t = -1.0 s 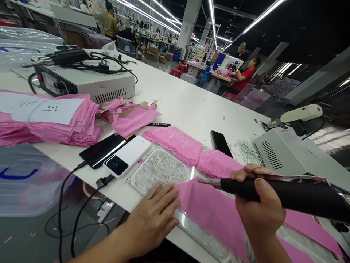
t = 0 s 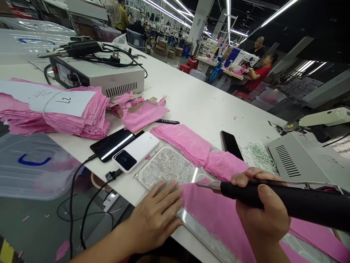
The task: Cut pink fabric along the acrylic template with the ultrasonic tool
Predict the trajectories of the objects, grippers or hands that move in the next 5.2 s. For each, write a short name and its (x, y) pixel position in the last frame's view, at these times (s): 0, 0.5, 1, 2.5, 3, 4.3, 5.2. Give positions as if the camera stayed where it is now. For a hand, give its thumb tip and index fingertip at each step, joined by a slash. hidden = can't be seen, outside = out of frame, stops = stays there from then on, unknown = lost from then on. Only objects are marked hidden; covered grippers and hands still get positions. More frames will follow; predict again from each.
black handheld ultrasonic tool: (287, 202) (276, 198) (266, 198) outside (344, 226) outside outside
left hand: (181, 219)/(186, 202) (175, 220)/(183, 206) (177, 224)/(182, 208) (177, 205)/(192, 201) (184, 207)/(195, 198) (182, 206)/(195, 196) outside
right hand: (256, 184)/(258, 179) (248, 184)/(250, 179) (245, 186)/(244, 179) (326, 205)/(327, 201) (298, 197)/(300, 194) (317, 206)/(317, 203) outside

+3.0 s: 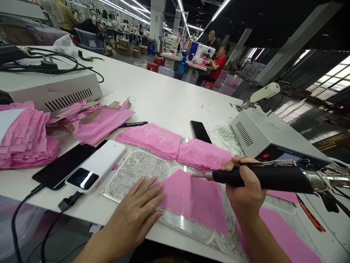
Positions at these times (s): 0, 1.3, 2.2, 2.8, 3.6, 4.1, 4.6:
black handheld ultrasonic tool: (268, 179) (286, 182) (342, 216) (345, 216) outside outside outside
left hand: (157, 208)/(167, 195) (156, 208)/(167, 193) (228, 261)/(225, 233) outside/(236, 242) outside/(236, 244) outside/(236, 245) outside/(236, 245)
right hand: (240, 166)/(242, 163) (254, 169)/(255, 166) (304, 202)/(298, 192) (299, 197)/(295, 189) (310, 206)/(305, 198) (316, 214)/(307, 204) (310, 211)/(302, 205)

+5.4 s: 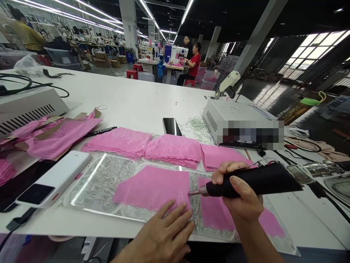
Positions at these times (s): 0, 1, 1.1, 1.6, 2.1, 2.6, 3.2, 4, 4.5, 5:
black handheld ultrasonic tool: (260, 180) (285, 167) (277, 169) (268, 168) (267, 168) (276, 176) (271, 175) (275, 184) (321, 176) (308, 176)
left hand: (193, 246)/(195, 225) (210, 212)/(214, 202) (213, 210)/(214, 198) (216, 215)/(213, 198) (215, 213)/(213, 198) (221, 242)/(218, 224) (220, 245)/(216, 225) (218, 244)/(216, 227) (214, 213)/(216, 202) (211, 199)/(208, 185)
right hand: (234, 178)/(232, 173) (255, 162)/(254, 157) (252, 162)/(250, 158) (243, 162)/(243, 158) (241, 161)/(242, 160) (254, 171)/(251, 166) (247, 171)/(245, 167) (254, 182)/(248, 177) (294, 170)/(288, 163) (280, 170)/(277, 165)

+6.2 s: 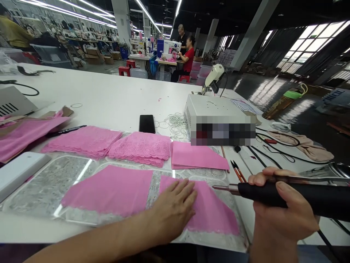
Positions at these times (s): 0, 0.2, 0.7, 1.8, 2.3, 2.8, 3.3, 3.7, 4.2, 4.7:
black handheld ultrasonic tool: (301, 199) (308, 208) (305, 206) (298, 201) (298, 201) outside outside outside outside outside
left hand: (197, 209)/(197, 192) (208, 212)/(207, 191) unknown
right hand: (280, 187)/(277, 177) (287, 196)/(285, 185) (274, 189)/(275, 179) (265, 184)/(267, 179) (264, 184)/(266, 179) (327, 225)/(323, 212) (339, 238)/(335, 226) outside/(347, 234) outside (347, 248)/(339, 238)

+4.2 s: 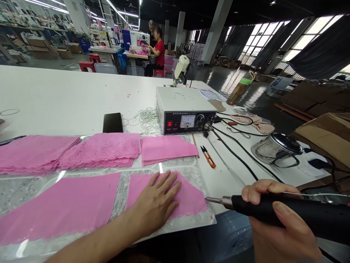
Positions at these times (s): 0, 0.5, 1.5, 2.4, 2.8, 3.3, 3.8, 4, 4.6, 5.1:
black handheld ultrasonic tool: (295, 215) (288, 212) (258, 192) (252, 188) (251, 186) (246, 182) (239, 178) (240, 177) (223, 168) (206, 166)
right hand: (277, 202)/(272, 192) (269, 200)/(266, 194) (242, 184)/(242, 177) (241, 181)/(242, 174) (239, 181)/(240, 173) (238, 179)/(239, 172) (226, 173)/(226, 165) (226, 174)/(226, 168) (206, 162)/(209, 156) (190, 161)/(191, 156)

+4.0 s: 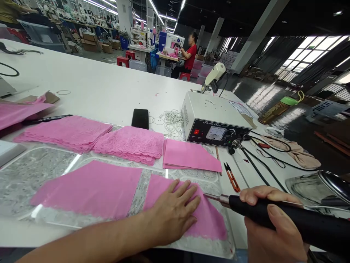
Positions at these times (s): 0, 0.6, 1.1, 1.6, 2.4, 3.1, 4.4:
black handheld ultrasonic tool: (293, 220) (273, 203) (250, 193) (247, 192) (229, 186) (220, 181) (213, 181)
left hand: (199, 219)/(200, 197) (176, 215)/(178, 194) (149, 215)/(158, 196) (150, 216)/(157, 196) (149, 218)/(155, 199) (147, 221)/(151, 203) (143, 220)/(149, 207)
right hand: (270, 209)/(270, 201) (249, 188)/(252, 181) (227, 180)/(228, 175) (227, 182)/(230, 176) (210, 177)/(214, 173) (206, 173)/(208, 167) (195, 173)/(199, 167)

